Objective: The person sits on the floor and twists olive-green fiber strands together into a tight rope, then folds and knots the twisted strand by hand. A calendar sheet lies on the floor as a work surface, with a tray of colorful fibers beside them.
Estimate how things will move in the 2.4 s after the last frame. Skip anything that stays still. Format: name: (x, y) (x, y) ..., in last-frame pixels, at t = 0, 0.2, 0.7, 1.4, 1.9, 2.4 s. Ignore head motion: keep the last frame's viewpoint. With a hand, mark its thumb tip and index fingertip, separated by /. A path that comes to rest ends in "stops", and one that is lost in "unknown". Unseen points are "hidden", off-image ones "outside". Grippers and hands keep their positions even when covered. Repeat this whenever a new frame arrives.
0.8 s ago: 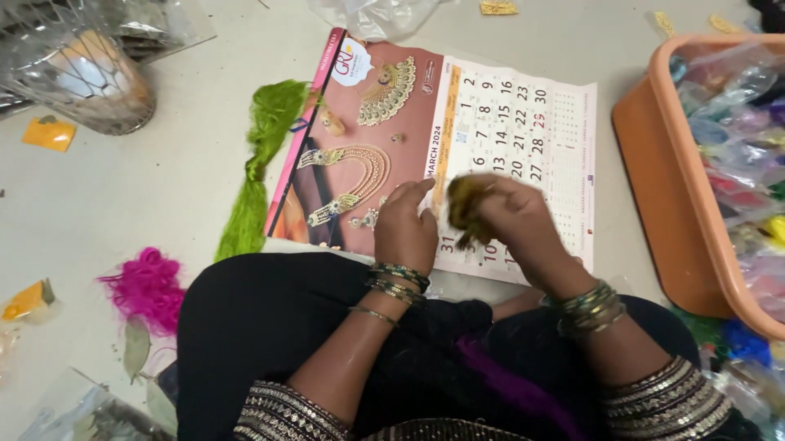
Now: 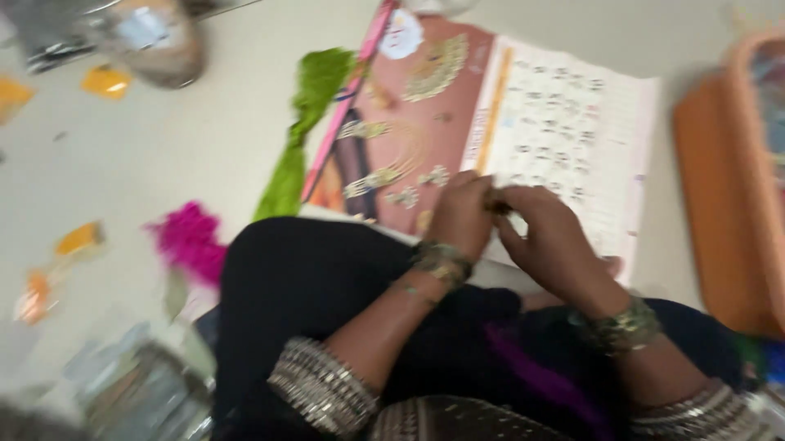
olive-green fiber bundle in clear pouch: (494, 200) (489, 202) (478, 209) (556, 229) outside hidden
left hand: (489, 207)/(494, 184) (486, 214)/(496, 187) (486, 215)/(497, 194) (541, 234)/(546, 206) (477, 197)/(479, 183) (318, 124)/(316, 110)
right hand: (499, 219)/(497, 196) (490, 241)/(481, 213) (484, 240)/(480, 215) (592, 241)/(624, 199) outside unknown

